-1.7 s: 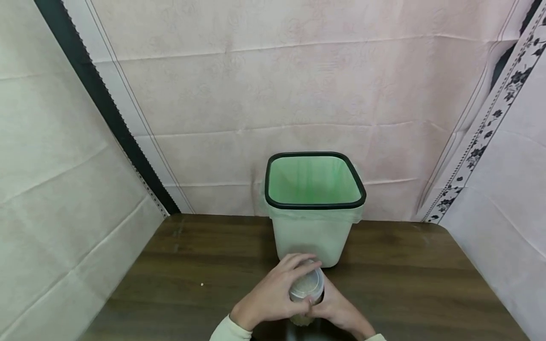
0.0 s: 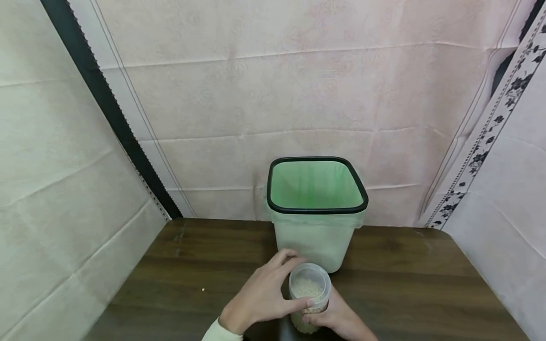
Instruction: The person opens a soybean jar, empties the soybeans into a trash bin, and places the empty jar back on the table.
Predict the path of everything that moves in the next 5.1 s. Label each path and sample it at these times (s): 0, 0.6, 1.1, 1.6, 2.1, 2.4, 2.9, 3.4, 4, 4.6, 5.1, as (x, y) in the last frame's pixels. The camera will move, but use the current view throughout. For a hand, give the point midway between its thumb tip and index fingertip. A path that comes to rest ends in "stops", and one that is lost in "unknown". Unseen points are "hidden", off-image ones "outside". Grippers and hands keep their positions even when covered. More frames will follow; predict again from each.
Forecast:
round translucent plastic lid: (310, 283) (312, 286) (310, 283) (312, 288) (310, 284) (311, 285) (312, 285) (281, 275) (259, 293) (261, 303) (257, 306)
left hand: (312, 281) (322, 284) (299, 286) (324, 289) (306, 282) (320, 285) (321, 285) (292, 273) (266, 289) (268, 303) (262, 264)

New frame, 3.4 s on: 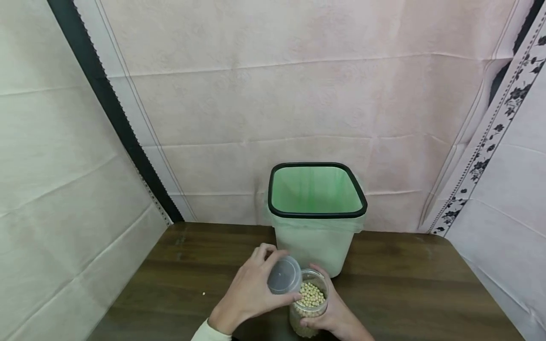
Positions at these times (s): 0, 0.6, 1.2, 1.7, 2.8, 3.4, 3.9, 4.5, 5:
clear plastic jar: (309, 305) (309, 305) (309, 306) (309, 306) (309, 306) (317, 304) (375, 255) (402, 176) (388, 179)
round translucent plastic lid: (284, 277) (262, 294) (264, 305) (261, 308) stops
left hand: (294, 275) (269, 291) (271, 305) (266, 266) (271, 189) stops
right hand: (302, 292) (302, 296) (301, 296) (302, 297) (303, 298) (310, 294) (368, 242) (391, 160) (369, 167)

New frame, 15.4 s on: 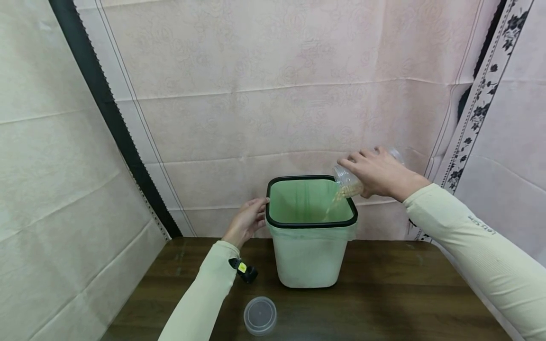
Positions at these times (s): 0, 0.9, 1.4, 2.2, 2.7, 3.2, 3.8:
clear plastic jar: (369, 172) (369, 172) (366, 154) (350, 169) (358, 185) (382, 230) (357, 292)
right hand: (349, 179) (348, 183) (343, 167) (337, 176) (347, 187) (374, 225) (356, 282)

